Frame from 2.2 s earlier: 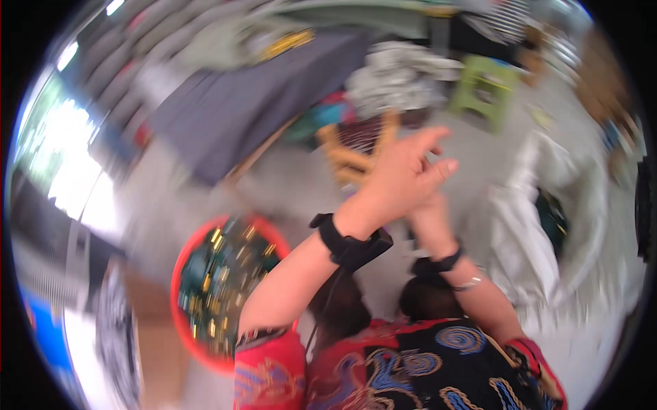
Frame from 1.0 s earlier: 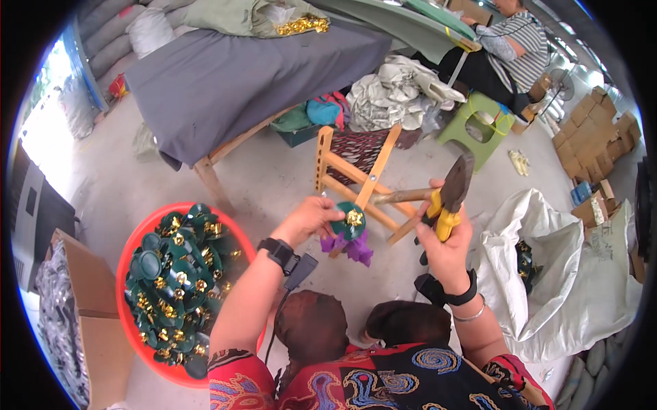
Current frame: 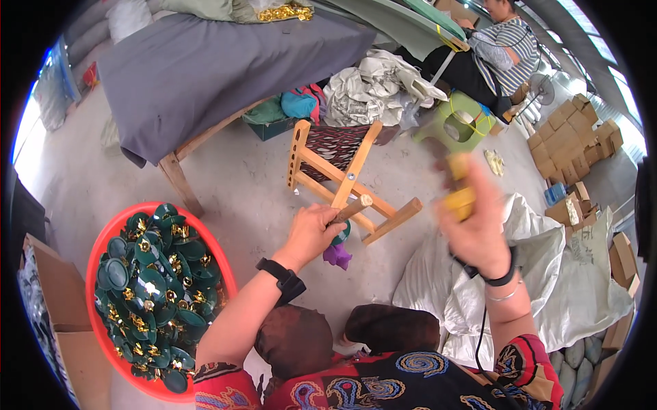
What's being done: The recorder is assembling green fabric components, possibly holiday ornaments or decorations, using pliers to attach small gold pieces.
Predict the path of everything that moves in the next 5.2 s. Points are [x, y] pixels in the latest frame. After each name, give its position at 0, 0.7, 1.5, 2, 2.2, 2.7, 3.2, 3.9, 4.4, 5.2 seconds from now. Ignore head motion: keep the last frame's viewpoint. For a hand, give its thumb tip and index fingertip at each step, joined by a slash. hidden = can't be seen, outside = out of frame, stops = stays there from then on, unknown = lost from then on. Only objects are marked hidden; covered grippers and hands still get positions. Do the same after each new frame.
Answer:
yellow-handled pliers: [458, 187] [342, 216] [388, 220] [410, 222] [405, 227] [385, 223] [394, 228] [371, 213] [378, 215] [329, 224]
metal punch rod: [351, 209] hidden hidden [363, 239] [360, 241] [358, 238] [363, 240] [362, 208] [340, 212] hidden
green disc with gold cup: hidden hidden hidden hidden hidden hidden [136, 230] [332, 224] [344, 228] hidden
left hand: [342, 228]/[340, 222] [327, 233]/[325, 221] [516, 251]/[528, 202] [201, 285]/[195, 274] [154, 307]/[147, 298] [127, 273]/[119, 272] [143, 239]/[142, 234] [324, 220]/[323, 216] [343, 226]/[342, 216] [331, 230]/[331, 223]
right hand: [439, 208]/[445, 170] [347, 232]/[350, 206] [383, 247]/[392, 223] [389, 244]/[391, 233] [390, 246]/[389, 226] [372, 245]/[380, 221] [383, 240]/[396, 214] [376, 232]/[374, 205] [391, 228]/[386, 196] [336, 244]/[333, 217]

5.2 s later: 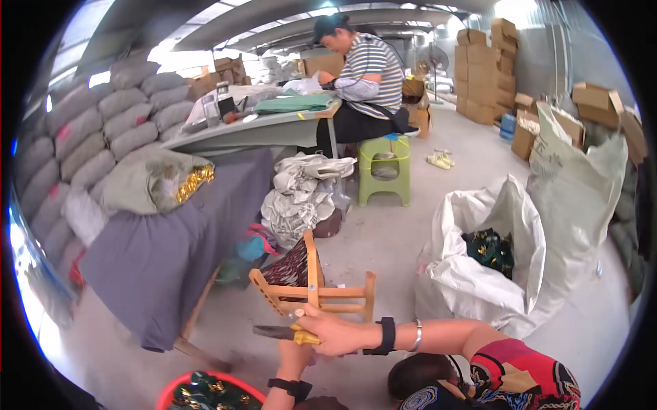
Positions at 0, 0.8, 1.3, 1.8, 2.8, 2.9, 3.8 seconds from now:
yellow-handled pliers: [296, 334] [325, 316] [344, 304] [361, 283] [319, 309] [346, 243] [371, 273]
metal punch rod: hidden hidden [324, 332] [329, 305] [316, 309] [317, 306] [345, 291]
green disc with gold cup: hidden hidden hidden [236, 362] [320, 328] [319, 328] [293, 315]
left hand: [313, 331]/[311, 326] [399, 246]/[371, 207] outside [233, 368]/[226, 356] [317, 325]/[314, 319] [316, 324]/[313, 319] [291, 309]/[289, 302]
right hand: [309, 344]/[296, 328] [330, 322]/[327, 302] [341, 323]/[331, 308] [352, 305]/[343, 283] [333, 320]/[305, 300] [349, 267]/[332, 234] [364, 292]/[362, 282]

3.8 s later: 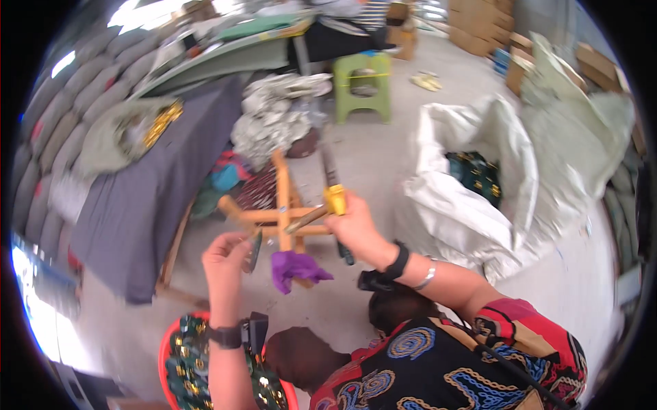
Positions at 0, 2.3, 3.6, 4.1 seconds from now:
yellow-handled pliers: [335, 197] [305, 240] [325, 241] [332, 217]
metal punch rod: [307, 218] [283, 263] [295, 260] [297, 234]
wooden folding stool: [277, 205] [277, 205] [263, 224] [255, 216]
left hand: [250, 243]/[249, 235] [70, 161]/[59, 89] [213, 225]/[205, 224] [232, 254]/[221, 244]
right hand: [329, 219]/[325, 207] [303, 261]/[295, 249] [324, 261]/[319, 244] [324, 235]/[320, 219]

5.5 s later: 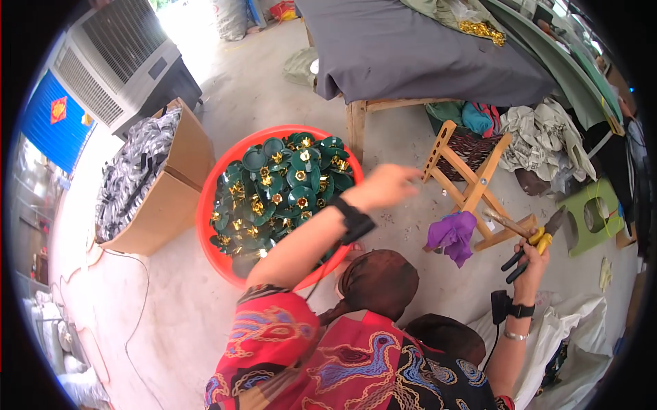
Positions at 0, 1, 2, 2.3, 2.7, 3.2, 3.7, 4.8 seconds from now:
yellow-handled pliers: [538, 241] [536, 255] [491, 225] [490, 217] [505, 232] [521, 230] hidden [526, 251]
metal punch rod: [506, 222] [500, 223] hidden hidden hidden [498, 215] hidden [489, 237]
green disc with gold cup: hidden [301, 132] [462, 228] [462, 235] [468, 230] [472, 223] [592, 329] hidden
left hand: [409, 191]/[415, 172] [295, 140]/[293, 133] [452, 229]/[468, 223] [470, 226]/[476, 219] [471, 227]/[474, 220] [472, 226]/[479, 216] [598, 326]/[612, 304] [305, 190]/[301, 187]
right hand: [525, 244]/[533, 228] [514, 260]/[529, 241] [494, 244]/[502, 219] [500, 237]/[506, 206] [522, 255]/[534, 228] [509, 245]/[523, 217] [533, 262]/[541, 252] [502, 258]/[511, 246]

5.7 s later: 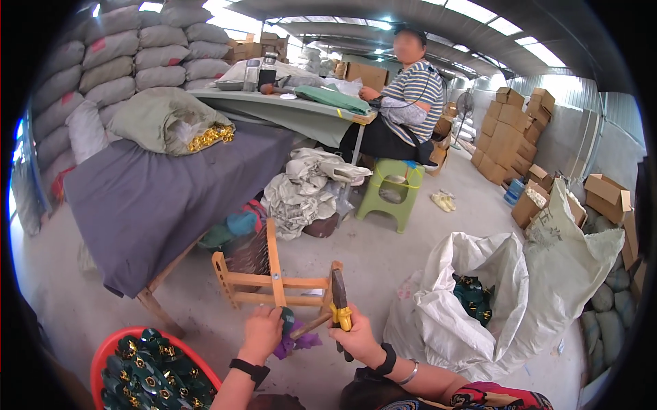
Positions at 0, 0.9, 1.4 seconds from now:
yellow-handled pliers: [341, 313] [314, 319] [320, 302]
metal punch rod: [311, 325] [286, 333] [297, 313]
green disc with gold cup: [284, 319] [271, 330] [279, 306]
right hand: [329, 331]/[331, 311] [318, 335]/[320, 324] [310, 320]/[313, 307]

